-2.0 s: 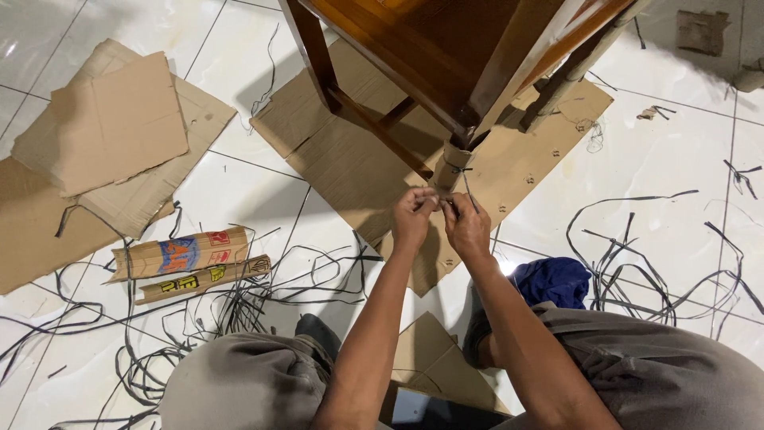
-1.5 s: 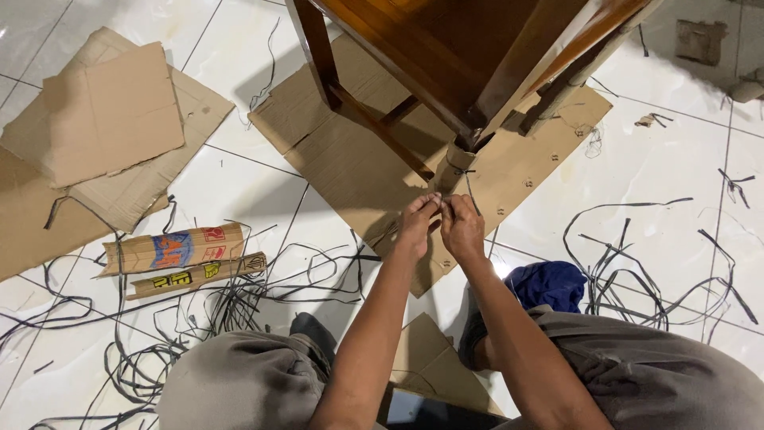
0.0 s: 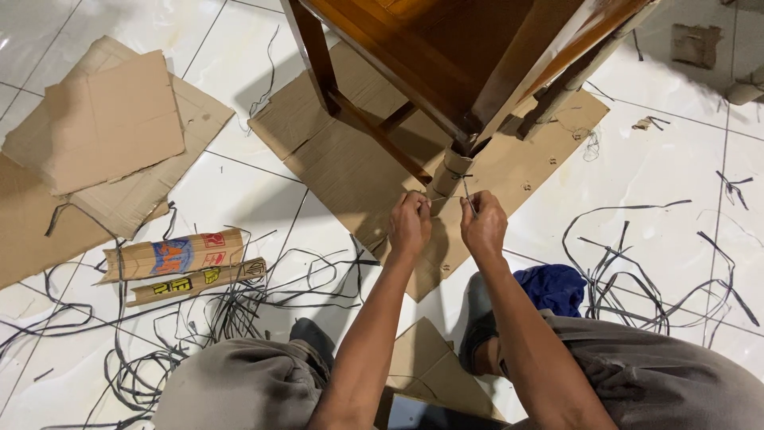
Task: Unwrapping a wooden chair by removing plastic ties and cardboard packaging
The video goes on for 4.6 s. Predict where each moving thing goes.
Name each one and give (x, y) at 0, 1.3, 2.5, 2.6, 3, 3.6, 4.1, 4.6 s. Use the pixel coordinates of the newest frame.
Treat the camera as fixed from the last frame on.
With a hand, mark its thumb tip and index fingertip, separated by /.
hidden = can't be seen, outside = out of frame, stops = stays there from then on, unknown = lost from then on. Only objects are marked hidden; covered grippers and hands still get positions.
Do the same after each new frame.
thin plastic tie: (444, 198) (440, 213) (446, 200) stops
left hand: (425, 205)/(426, 207) (443, 215)/(442, 213) (436, 206)/(436, 203) (429, 198)/(432, 200) (442, 199)/(441, 207) (439, 197)/(443, 202) (440, 196)/(442, 202) (441, 204)/(443, 199)
right hand: (463, 201)/(470, 205) (441, 222)/(440, 221) (449, 206)/(448, 204) stops

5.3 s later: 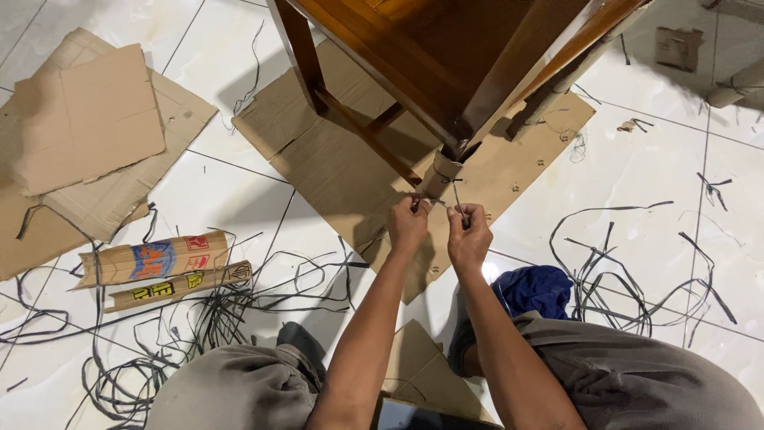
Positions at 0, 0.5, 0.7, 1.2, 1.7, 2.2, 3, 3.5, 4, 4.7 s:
thin plastic tie: (439, 203) (435, 215) (435, 217) (434, 219) (441, 204) stops
black plastic tie: hidden hidden hidden hidden (352, 269) (341, 269) (349, 239) (378, 238) (394, 249) (424, 255)
left hand: (425, 202)/(424, 210) (436, 209)/(435, 211) (437, 211)/(435, 208) (439, 211)/(436, 207) (407, 260)/(408, 255) (340, 279)/(340, 274) (350, 232)/(348, 233) (362, 219)/(360, 223) (383, 240)/(380, 240) (408, 247)/(403, 249)
right hand: (452, 211)/(456, 210) (441, 223)/(437, 224) (442, 224)/(437, 229) (441, 231)/(436, 235) (432, 275)/(433, 277) (410, 279)/(412, 276) (413, 280)/(415, 276) (415, 251)/(410, 253) (406, 258)/(407, 263) (457, 266)/(456, 251)

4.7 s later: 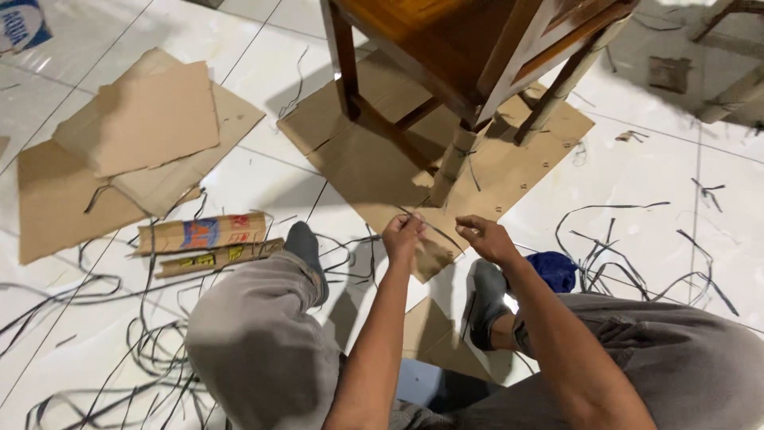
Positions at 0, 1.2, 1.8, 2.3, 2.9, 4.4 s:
black plastic tie: (430, 228) (433, 192) (430, 190) (430, 191) (433, 208) (442, 212)
left hand: (416, 217)/(412, 220) (431, 188)/(429, 185) (432, 193)/(431, 185) (431, 189)/(425, 176) (427, 195)/(422, 202) (442, 218)/(441, 218)
right hand: (457, 232)/(457, 223) (481, 188)/(479, 189) (457, 185)/(459, 184) (451, 194)/(453, 193) (466, 193)/(466, 199) (441, 193)/(443, 194)

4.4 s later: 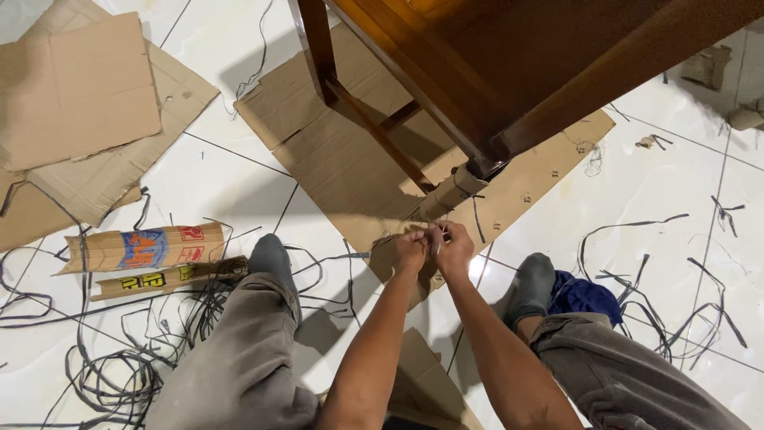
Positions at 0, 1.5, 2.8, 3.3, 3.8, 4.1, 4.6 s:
left hand: (428, 234)/(428, 233) (420, 230)/(427, 225) (427, 242)/(430, 230) (416, 230)/(412, 229) (409, 236)/(411, 233) (410, 235)/(415, 237) (432, 249)/(435, 248)
right hand: (433, 227)/(435, 226) (435, 231)/(433, 235) (434, 240)/(433, 242) (441, 243)/(440, 242) (448, 237)/(451, 237) (454, 239)/(456, 237) (452, 235)/(458, 236)

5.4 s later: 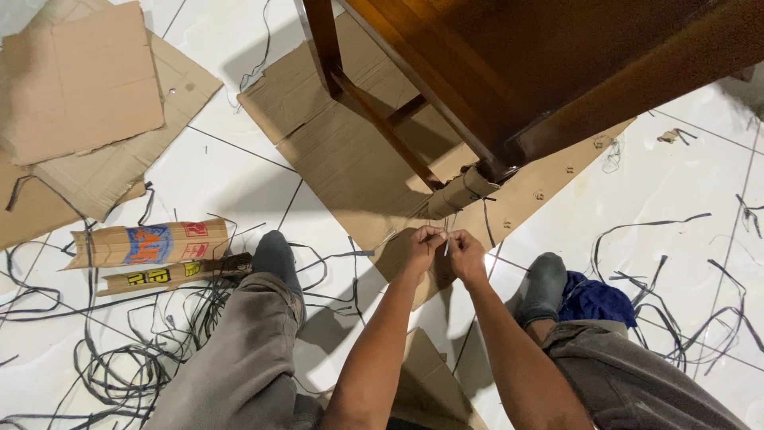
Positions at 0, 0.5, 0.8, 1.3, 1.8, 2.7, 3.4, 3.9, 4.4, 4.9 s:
left hand: (444, 235)/(444, 234) (443, 236)/(444, 233) (437, 235)/(439, 231) (436, 242)/(440, 238) (425, 220)/(428, 218) (439, 218)/(438, 223) (439, 217)/(438, 223) (442, 222)/(440, 217) (436, 217)/(436, 220) (430, 215)/(432, 217)
right hand: (450, 239)/(448, 244) (451, 226)/(448, 230) (451, 225)/(448, 229) (449, 230)/(446, 225) (447, 228)/(447, 226) (451, 224)/(450, 226) (448, 227)/(448, 229) (445, 229)/(448, 230) (451, 226)/(452, 223) (455, 226)/(460, 224)

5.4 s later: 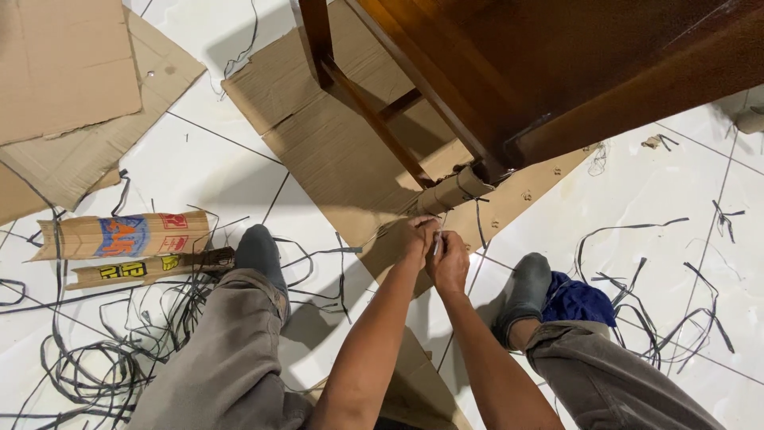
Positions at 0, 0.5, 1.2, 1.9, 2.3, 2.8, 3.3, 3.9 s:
wooden chair: (499, 66) (499, 66) (499, 66) (545, 4) outside outside outside (428, 21)
large flattened cardboard sheet: (378, 162) (378, 162) (378, 162) (378, 162) (378, 162) (428, 166) (415, 191) (422, 207)
black plastic tie: (432, 227) (433, 227) (462, 337) (462, 337) (462, 337) hidden hidden hidden
left hand: (437, 223)/(436, 220) (436, 221)/(434, 216) (347, 58)/(346, 54) outside outside outside (373, 57)/(382, 54) (387, 119)/(360, 122)
right hand: (439, 238)/(437, 238) (436, 248)/(436, 249) (703, 159)/(747, 134) (652, 70)/outside (746, 29)/outside outside outside outside

